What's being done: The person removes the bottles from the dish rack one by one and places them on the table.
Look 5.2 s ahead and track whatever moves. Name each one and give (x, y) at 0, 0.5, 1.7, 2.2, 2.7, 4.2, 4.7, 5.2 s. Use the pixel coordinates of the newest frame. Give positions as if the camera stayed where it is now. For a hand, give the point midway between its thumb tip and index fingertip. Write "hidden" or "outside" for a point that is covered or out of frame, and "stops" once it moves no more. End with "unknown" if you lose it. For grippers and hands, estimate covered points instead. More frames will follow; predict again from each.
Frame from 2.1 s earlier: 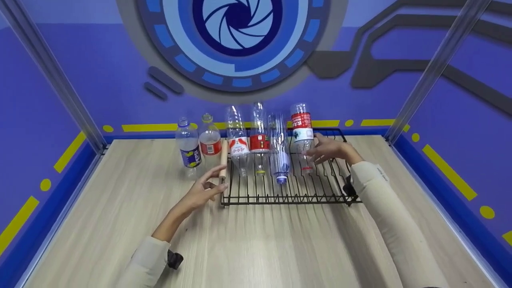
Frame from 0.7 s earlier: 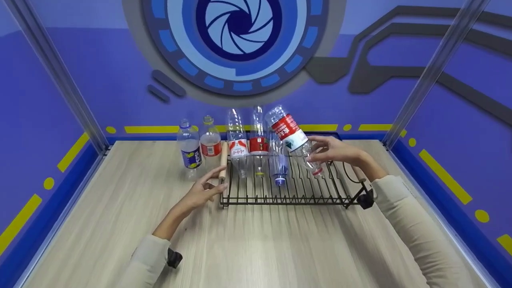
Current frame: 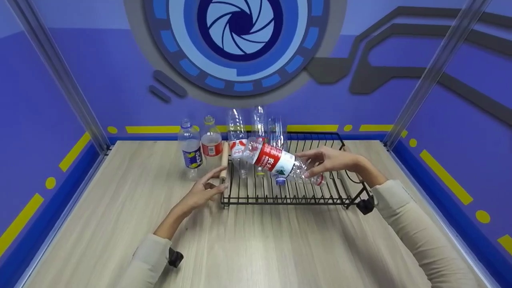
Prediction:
water bottle with red and white label and red neck ring: (281, 162) (280, 173) (273, 185) (269, 193) (268, 199) (172, 147) (159, 150) (165, 151)
left hand: (229, 179) (229, 179) (240, 182) (251, 194) (255, 201) (179, 167) (170, 166) (173, 165)
right hand: (302, 170) (302, 177) (295, 185) (291, 191) (289, 196) (357, 168) stops

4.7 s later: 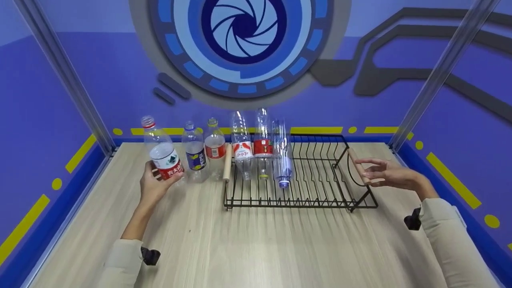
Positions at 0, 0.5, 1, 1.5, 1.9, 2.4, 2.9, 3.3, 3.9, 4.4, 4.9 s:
water bottle with red and white label and red neck ring: (162, 152) (169, 153) (174, 156) stops
left hand: (174, 168) (177, 167) (180, 170) (177, 172) (177, 177) (217, 178) (234, 181) stops
right hand: (362, 172) (362, 173) (362, 172) (363, 171) (363, 172) (363, 171) (364, 171) (363, 168) (318, 152) (292, 157) (289, 157)

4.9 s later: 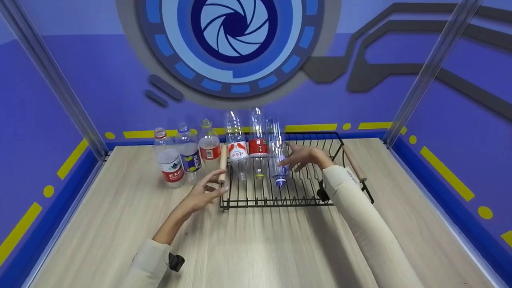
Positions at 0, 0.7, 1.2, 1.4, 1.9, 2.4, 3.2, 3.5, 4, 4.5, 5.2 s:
clear bluish bottle with blue neck: (278, 151) (286, 149) (293, 146) (296, 148) (289, 158) (286, 174) (278, 192) (276, 196) (272, 204) (265, 205) (223, 176)
left hand: (229, 182) (229, 182) (229, 182) (229, 182) (229, 182) (229, 182) (247, 191) (249, 197) (253, 208) (246, 208) (205, 189)
right hand: (285, 155) (294, 158) (303, 154) (307, 154) (305, 165) (303, 178) (293, 192) (291, 196) (288, 202) (304, 176) (349, 162)

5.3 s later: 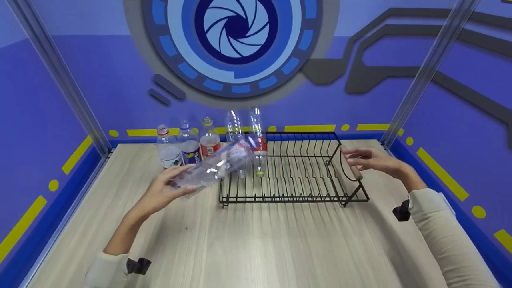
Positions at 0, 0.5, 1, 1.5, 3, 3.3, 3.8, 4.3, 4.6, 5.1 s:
clear bluish bottle with blue neck: (214, 166) (161, 136) (134, 133) (130, 144) (145, 159) stops
left hand: (199, 179) (157, 160) (142, 160) (141, 165) (154, 179) (156, 180) (156, 179) (152, 180) (155, 182) (214, 183)

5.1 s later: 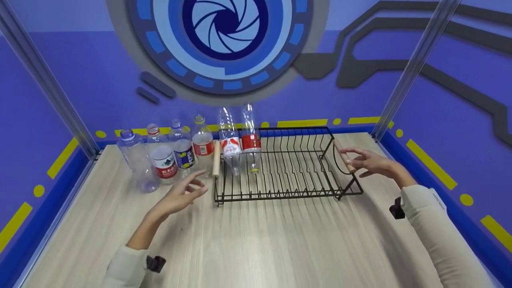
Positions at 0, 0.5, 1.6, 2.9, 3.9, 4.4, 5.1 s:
tall cola bottle with red label and yellow neck ring: (251, 138) (251, 138) (251, 138) (265, 136) (269, 154) (274, 167) (273, 176)
left hand: (209, 183) (222, 176) (222, 176) (223, 175) (222, 175) (222, 175) (224, 169)
right hand: (346, 160) (337, 143) (264, 143) (271, 143) (282, 160) (290, 169) (290, 174)

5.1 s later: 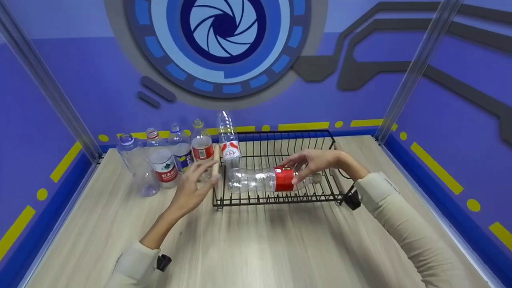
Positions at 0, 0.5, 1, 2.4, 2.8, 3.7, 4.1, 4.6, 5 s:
tall cola bottle with red label and yellow neck ring: (271, 180) (266, 187) (264, 189) (203, 149) (165, 139) (95, 146) (94, 161) (102, 173) (115, 172)
left hand: (222, 173) (246, 192) (244, 195) (193, 173) (168, 167) (115, 167) (112, 179) (119, 187) (126, 187)
right hand: (288, 178) (282, 183) (282, 174) (346, 164) stops

